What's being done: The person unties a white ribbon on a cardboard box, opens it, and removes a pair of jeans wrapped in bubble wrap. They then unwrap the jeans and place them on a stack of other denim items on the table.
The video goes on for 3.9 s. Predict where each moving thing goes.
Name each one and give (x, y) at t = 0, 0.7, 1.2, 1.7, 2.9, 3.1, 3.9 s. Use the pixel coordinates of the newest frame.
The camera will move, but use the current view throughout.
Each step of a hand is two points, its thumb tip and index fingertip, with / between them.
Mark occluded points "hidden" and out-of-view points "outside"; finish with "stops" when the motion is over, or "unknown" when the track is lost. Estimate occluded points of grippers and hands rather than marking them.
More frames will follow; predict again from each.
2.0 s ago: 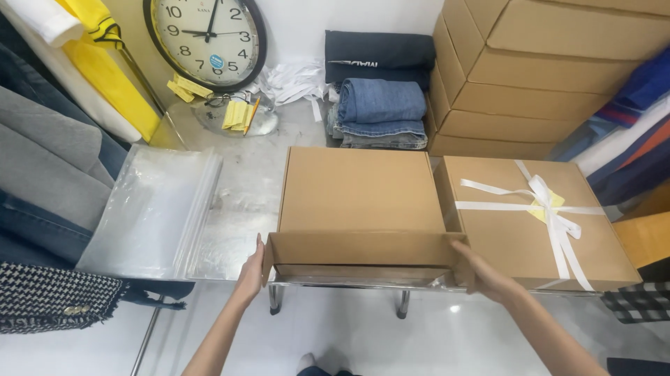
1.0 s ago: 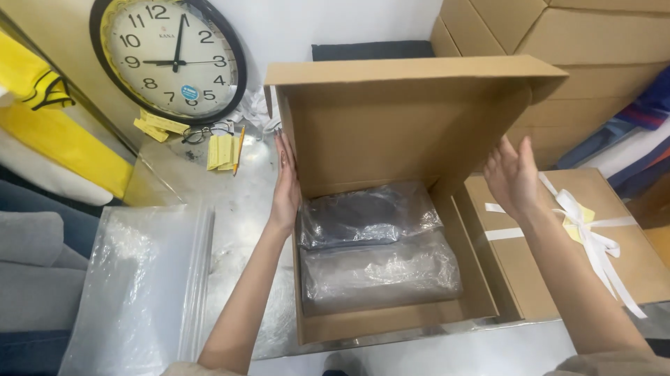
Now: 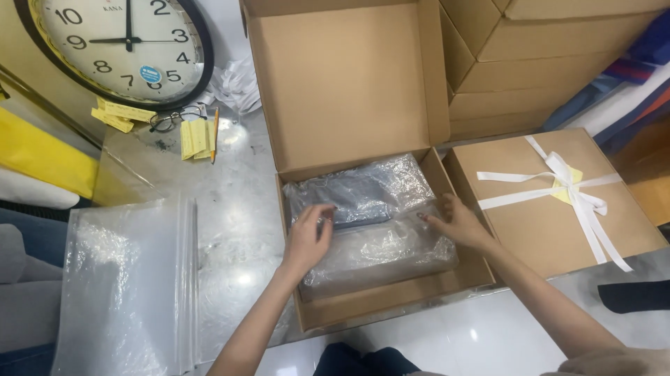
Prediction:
beige garment wrapped in clear plastic: (377, 254) (378, 264) (387, 261) (390, 257) (276, 249) (235, 276) (237, 256)
left hand: (329, 222)/(335, 208) (374, 255)/(353, 238) (391, 271)/(375, 243) (410, 270)/(384, 247) (266, 226)/(237, 238) (216, 250)/(195, 266) (221, 235)/(202, 240)
right hand: (422, 219)/(443, 194) (413, 248)/(423, 238) (422, 253)/(445, 229) (436, 252)/(451, 216) (303, 276)/(302, 251) (255, 295)/(262, 270) (264, 234)/(273, 219)

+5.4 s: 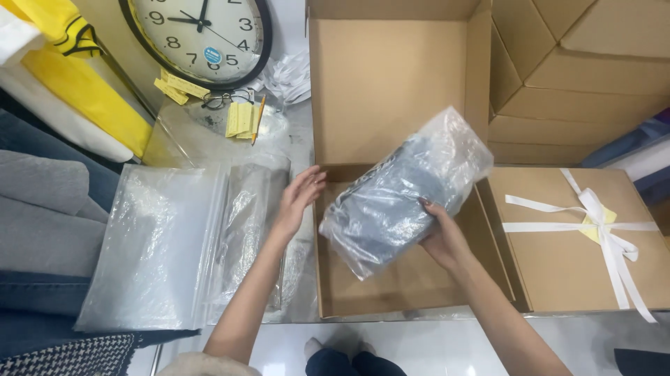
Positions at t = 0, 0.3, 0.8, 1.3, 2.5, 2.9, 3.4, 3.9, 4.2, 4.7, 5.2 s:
plain cardboard box with hinged lid: (401, 167) (401, 167) (401, 167) (401, 167) (400, 167) (391, 173) (403, 184) (424, 252) (418, 253) (394, 235) (443, 272)
folded dark gray frayed jeans: (387, 209) (338, 219) (249, 235) (248, 239) (237, 231) stops
clear plastic zip bag: (404, 192) (345, 201) (248, 219) (246, 225) (239, 218) stops
left hand: (315, 181)/(318, 165) (307, 204)/(307, 189) (220, 232)/(217, 223) (220, 235)/(221, 227) (302, 134)/(283, 112) (307, 144)/(304, 140) (325, 185)/(310, 162) (302, 230)/(275, 197) (297, 307)/(319, 276) (316, 295)/(321, 281) (314, 317)/(303, 252)
right hand: (426, 203)/(419, 196) (371, 202)/(363, 197) (260, 210)/(281, 204) (249, 214)/(275, 212) (468, 129)/(499, 89) (476, 139)/(477, 129) (475, 170)/(492, 157) (609, 234)/(588, 219) (568, 289)/(536, 270) (496, 287)/(483, 283) (631, 286)/(594, 235)

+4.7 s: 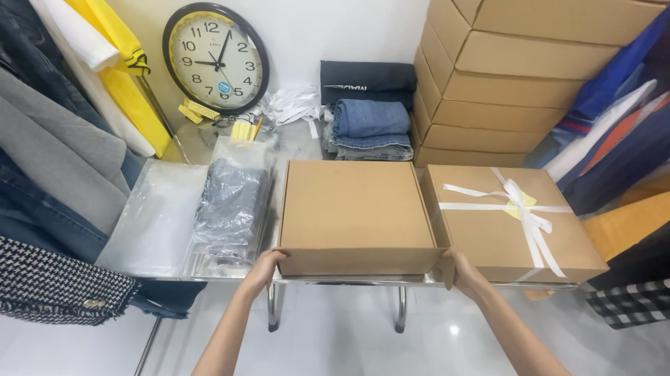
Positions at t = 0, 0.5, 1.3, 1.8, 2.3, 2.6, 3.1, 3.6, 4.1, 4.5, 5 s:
plain cardboard box with hinged lid: (356, 217) (374, 211) (371, 179) (370, 212) (367, 187) (407, 56) outside outside outside outside outside
left hand: (285, 254)/(292, 248) (265, 208)/(262, 173) (290, 170)/(278, 154) (287, 239)/(282, 232) (279, 224)/(281, 218) (292, 127)/(278, 107) outside outside outside outside outside
right hand: (434, 251)/(428, 253) (497, 208)/(477, 181) (454, 175)/(467, 156) (463, 231)/(456, 232) (458, 222)/(455, 214) (534, 123)/(533, 115) outside outside outside outside outside

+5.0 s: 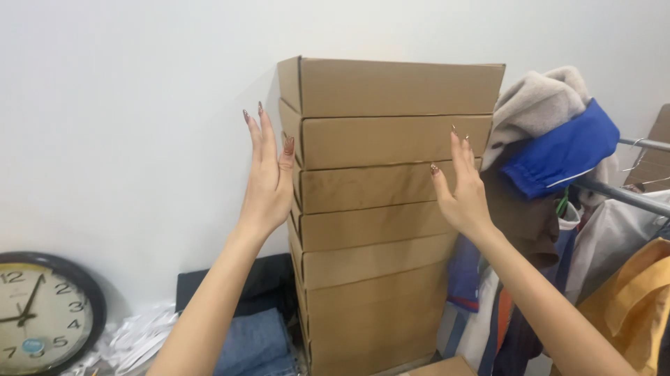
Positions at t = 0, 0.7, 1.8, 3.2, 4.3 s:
left hand: (289, 141)/(261, 107) outside outside outside outside
right hand: (435, 172)/(452, 132) outside outside outside outside

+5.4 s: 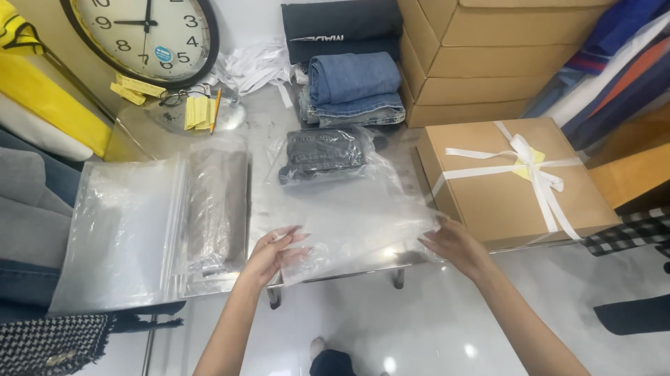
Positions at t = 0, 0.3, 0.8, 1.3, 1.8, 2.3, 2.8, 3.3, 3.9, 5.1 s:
folded dark gray frayed jeans: (326, 153) (326, 153) (326, 153) (326, 153) (326, 153) (334, 166) (335, 168) (333, 217) (416, 231) (380, 59)
clear plastic zip bag: (348, 204) (355, 204) (361, 199) (370, 203) (367, 207) (375, 222) (382, 222) (384, 242) (363, 223) (343, 221)
left hand: (293, 234)/(295, 227) (318, 243)/(319, 237) (376, 267)/(360, 231) (365, 220)/(366, 218) (386, 262)/(387, 259) (303, 224)/(309, 225) (290, 217)/(299, 218) (296, 183)/(282, 179) (269, 178)/(271, 182) (350, 61)/(327, 75)
right hand: (440, 221)/(440, 220) (420, 241)/(410, 237) (396, 218)/(398, 225) (406, 255)/(406, 282) (381, 197)/(375, 189) (342, 178)/(346, 185) (335, 163)/(355, 179) (333, 215)/(339, 201) (425, 224)/(426, 218) (391, 64)/(388, 60)

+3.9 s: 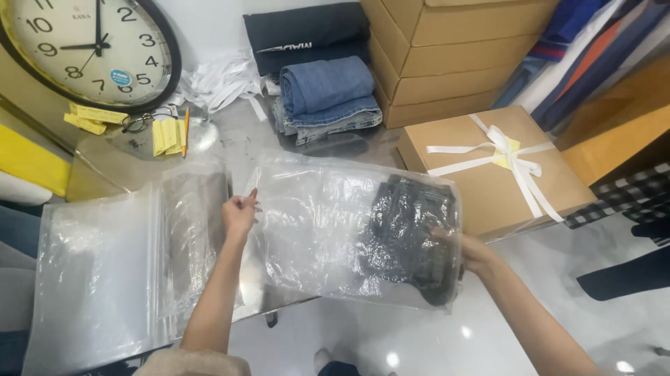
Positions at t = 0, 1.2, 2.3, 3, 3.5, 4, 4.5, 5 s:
folded dark gray frayed jeans: (414, 236) (355, 66) (332, 72) (335, 77) stops
clear plastic zip bag: (354, 230) (333, 230) (333, 230) (330, 227) (335, 222) (336, 217) stops
left hand: (253, 198)/(255, 201) (325, 71)/(302, 86) (310, 81)/(286, 82) (275, 220)/(264, 205) (293, 245)/(280, 226) (292, 257)/(276, 235) (272, 284)/(258, 283) (265, 295)/(261, 297)
right hand: (421, 227)/(419, 220) (366, 70)/(362, 66) (354, 73)/(358, 101) (358, 180)/(367, 166) (370, 227)/(374, 203) (371, 222)/(377, 196) (372, 222)/(378, 199) (375, 222)/(380, 201)

